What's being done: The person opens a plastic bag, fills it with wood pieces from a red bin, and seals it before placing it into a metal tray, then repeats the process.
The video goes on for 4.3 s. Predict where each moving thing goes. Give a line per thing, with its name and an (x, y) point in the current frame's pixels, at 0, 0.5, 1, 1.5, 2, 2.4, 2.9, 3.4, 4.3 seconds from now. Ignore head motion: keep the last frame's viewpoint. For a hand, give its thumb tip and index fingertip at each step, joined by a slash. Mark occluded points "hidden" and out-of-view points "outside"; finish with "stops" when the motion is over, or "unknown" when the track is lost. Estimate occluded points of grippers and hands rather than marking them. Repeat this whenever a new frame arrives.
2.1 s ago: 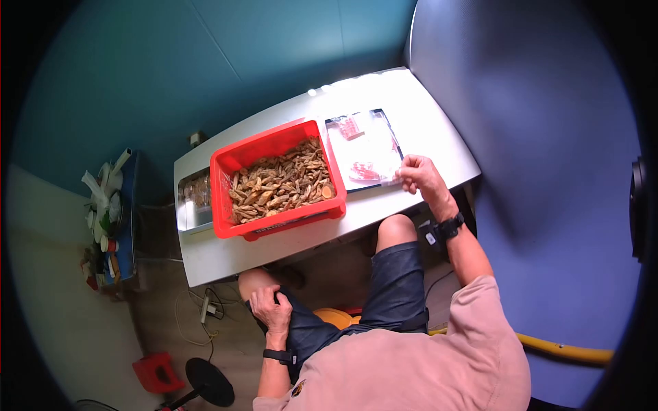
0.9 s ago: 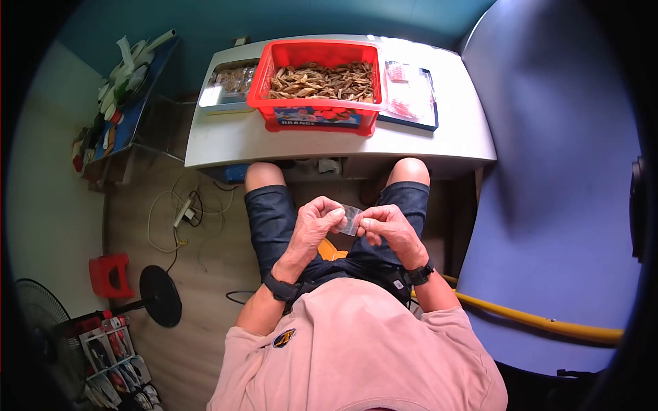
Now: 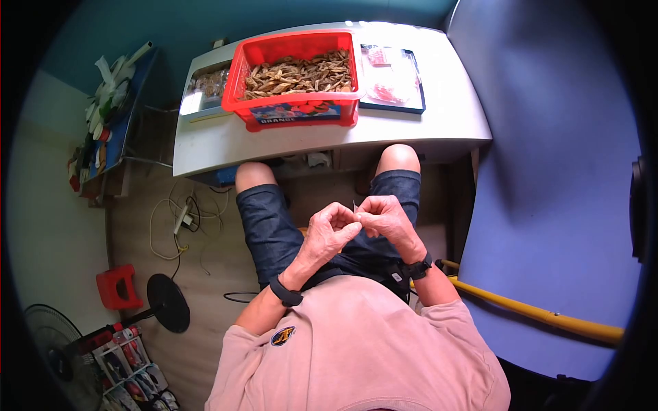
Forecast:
small clear zip bag: (356, 209) (355, 214) (356, 217) (355, 224) (353, 222) (353, 227) (350, 230) (350, 231) (340, 231)
left hand: (358, 224)/(353, 219) (361, 225)/(356, 227) (353, 226)/(350, 230) (355, 225)/(354, 233) (359, 226)/(352, 231) (361, 233)/(350, 237) (347, 232)/(344, 232) (344, 229)/(345, 224) (337, 221)/(342, 218)
right hand: (356, 214)/(359, 220) (358, 213)/(358, 224) (357, 217)/(358, 225) (361, 219)/(359, 227) (356, 222)/(358, 229) (355, 227)/(356, 236) (357, 227)/(361, 229) (355, 229)/(361, 232) (343, 245)/(343, 210)

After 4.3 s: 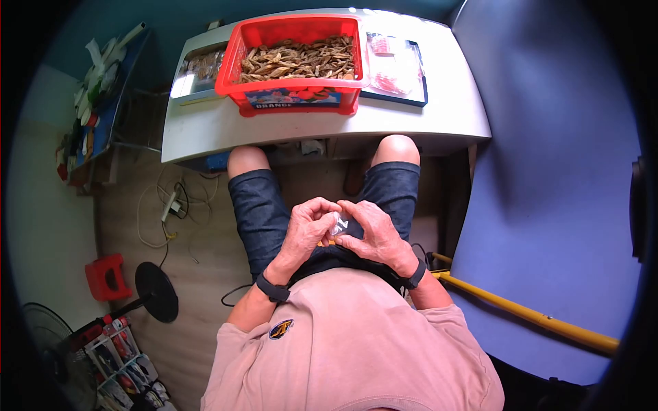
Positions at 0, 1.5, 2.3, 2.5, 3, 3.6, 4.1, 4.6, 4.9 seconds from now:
small clear zip bag: (338, 224) (332, 224) (326, 233) (325, 232) (323, 232) (320, 236) (311, 214) (268, 120) (283, 65)
left hand: (334, 214)/(340, 211) (330, 226)/(335, 223) (340, 250)/(336, 236) (341, 246)/(336, 235) (339, 246)/(330, 231) (335, 251)/(324, 237) (328, 230)/(318, 217) (292, 130)/(279, 117) (303, 68)/(290, 55)
right hand: (341, 239)/(342, 202) (336, 234)/(337, 227) (335, 243)/(330, 234) (333, 246)/(326, 232) (330, 242)/(320, 238) (330, 247)/(319, 239) (324, 228)/(311, 218) (339, 108)/(312, 104) (303, 51)/(294, 45)

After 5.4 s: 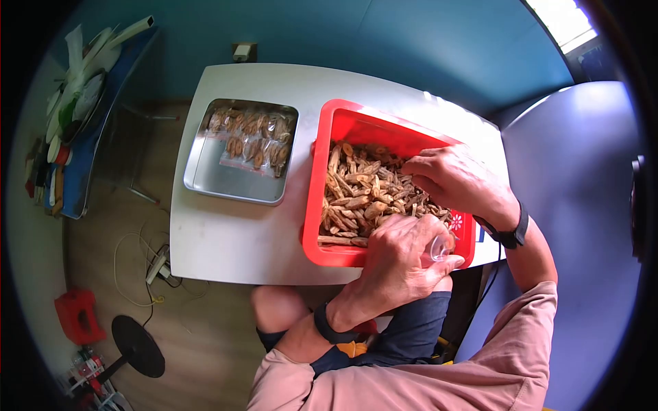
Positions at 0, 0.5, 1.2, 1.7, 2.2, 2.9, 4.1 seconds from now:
small clear zip bag: (437, 248) (365, 216) (358, 209) (363, 209) (435, 257) (443, 265) (461, 269)
oval wood slice: hidden hidden (386, 175) (420, 169) (485, 264) (457, 268) (452, 274)
left hand: (457, 260)/(443, 244) (399, 222)/(378, 208) (398, 218)/(370, 202) (394, 218)/(369, 202) (453, 274)/(439, 254) (462, 287)/(454, 253) (456, 295)/(460, 248)
right hand: (419, 178)/(417, 174) (397, 176)/(391, 166) (398, 183)/(395, 173) (428, 183)/(419, 163) (488, 279)/(488, 255) (459, 278)/(462, 257) (479, 287)/(481, 280)

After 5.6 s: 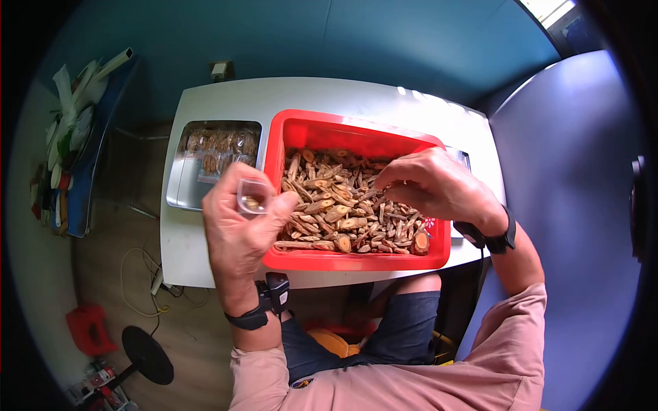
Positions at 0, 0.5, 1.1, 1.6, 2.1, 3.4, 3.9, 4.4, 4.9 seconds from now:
small clear zip bag: (253, 196) (245, 195) (299, 206) (382, 239) (383, 239) (382, 237) (379, 239) (399, 258) (431, 370)
oval wood slice: (252, 202) (248, 199) (298, 209) hidden hidden hidden hidden hidden (425, 372)
long thin wood piece: hidden hidden (385, 188) (412, 235) (396, 233) (384, 230) hidden hidden hidden
left hand: (291, 191)/(267, 198) (283, 189)/(258, 191) (328, 213)/(305, 203) (396, 256)/(381, 239) (394, 250)/(379, 239) (405, 241)/(382, 226) (399, 242)/(384, 222) (414, 267)/(401, 193) (405, 386)/(415, 327)
right hand: (394, 191)/(383, 183) (350, 200)/(356, 193) (375, 198)/(377, 189) (433, 240)/(429, 223) (408, 242)/(411, 233) (394, 231)/(399, 226) (389, 239)/(391, 229) (402, 263)/(399, 235) (444, 363)/(447, 353)

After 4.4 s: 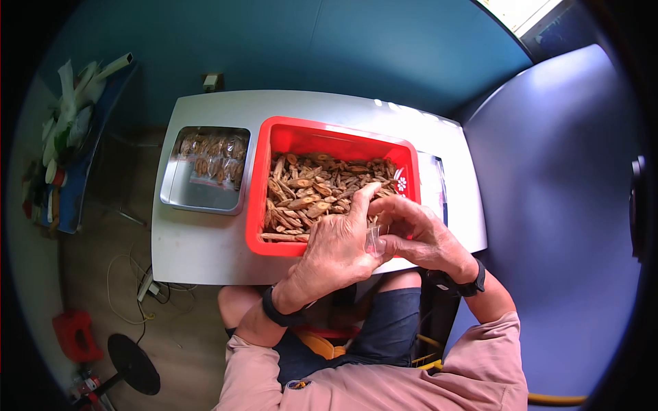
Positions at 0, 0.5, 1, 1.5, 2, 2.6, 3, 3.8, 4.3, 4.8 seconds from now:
small clear zip bag: (374, 240) (415, 350) (407, 375) (418, 377) (420, 384) (411, 389) (399, 382) (369, 353) (333, 320) (311, 308)
oval wood slice: hidden (409, 352) (403, 377) (415, 378) (416, 385) (404, 385) (395, 384) (362, 361) hidden hidden
left hand: (388, 250)/(373, 183) (391, 364)/(395, 306) (402, 384)/(400, 356) (415, 379)/(413, 371) (419, 383)/(416, 376) (413, 386)/(411, 381) (405, 376)/(401, 373) (371, 351)/(370, 348) (326, 317)/(332, 315) (305, 301)/(311, 299)
right hand: (376, 244)/(372, 219) (428, 343)/(429, 332) (418, 373)/(422, 364) (425, 373)/(435, 370) (425, 380)/(429, 375) (416, 383)/(420, 377) (406, 371)/(410, 367) (391, 338)/(394, 334) (404, 280)/(402, 278) (369, 215)/(361, 210)

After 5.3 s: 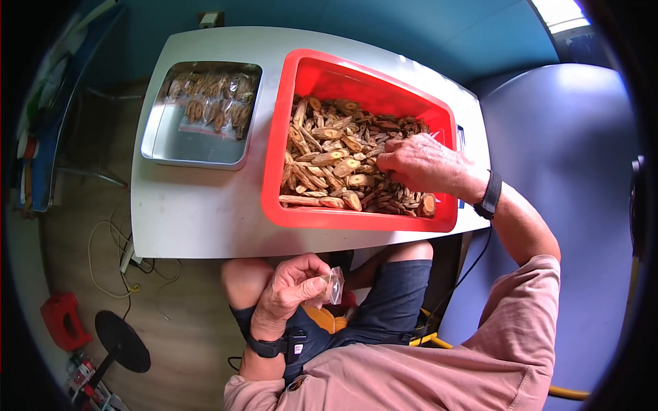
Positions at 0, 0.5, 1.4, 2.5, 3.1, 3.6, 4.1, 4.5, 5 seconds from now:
small clear zip bag: (329, 287) (346, 285) (423, 354) (431, 342) (430, 341) (425, 341) stops
small wood sliver: hidden (430, 221) (437, 347) (438, 341) (435, 340) (428, 338) hidden hidden hidden
left hand: (322, 280)/(327, 277) (338, 278)/(341, 276) (427, 348)/(421, 348) (434, 337)/(425, 337) (432, 335)/(425, 337) (428, 336)/(421, 335) (428, 353)/(425, 328) (428, 350)/(426, 330) (432, 345)/(425, 327)
right hand: (401, 170)/(392, 166) (430, 228)/(431, 217) (442, 346)/(447, 343) (441, 340)/(444, 338) (440, 342)/(441, 337) (435, 338)/(435, 334) (435, 338)/(435, 334) (431, 344)/(432, 341) (433, 344)/(431, 336)

